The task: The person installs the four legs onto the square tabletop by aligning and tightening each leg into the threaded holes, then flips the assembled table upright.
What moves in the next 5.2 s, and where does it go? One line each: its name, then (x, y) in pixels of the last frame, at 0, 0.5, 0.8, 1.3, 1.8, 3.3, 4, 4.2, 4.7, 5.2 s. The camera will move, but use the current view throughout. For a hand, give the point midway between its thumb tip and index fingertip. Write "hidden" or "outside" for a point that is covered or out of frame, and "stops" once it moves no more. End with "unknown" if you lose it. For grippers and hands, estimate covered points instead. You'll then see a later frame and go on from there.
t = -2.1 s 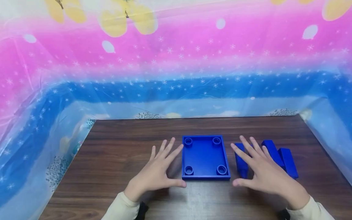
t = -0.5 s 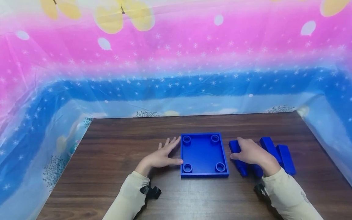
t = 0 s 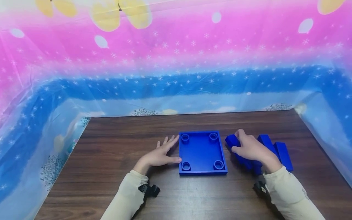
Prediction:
blue square table leg: (237, 151) (233, 148) (233, 142) (216, 140) (200, 128) (186, 127) stops
right hand: (227, 142) (223, 135) (223, 128) (210, 124) (195, 116) (180, 121) stops

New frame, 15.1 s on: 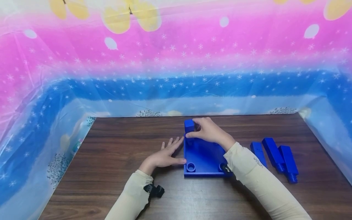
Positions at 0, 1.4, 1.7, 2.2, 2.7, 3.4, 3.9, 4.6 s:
right hand: (185, 133) (188, 133) (186, 133) (186, 133) (187, 135) (185, 129) (185, 124) (184, 128)

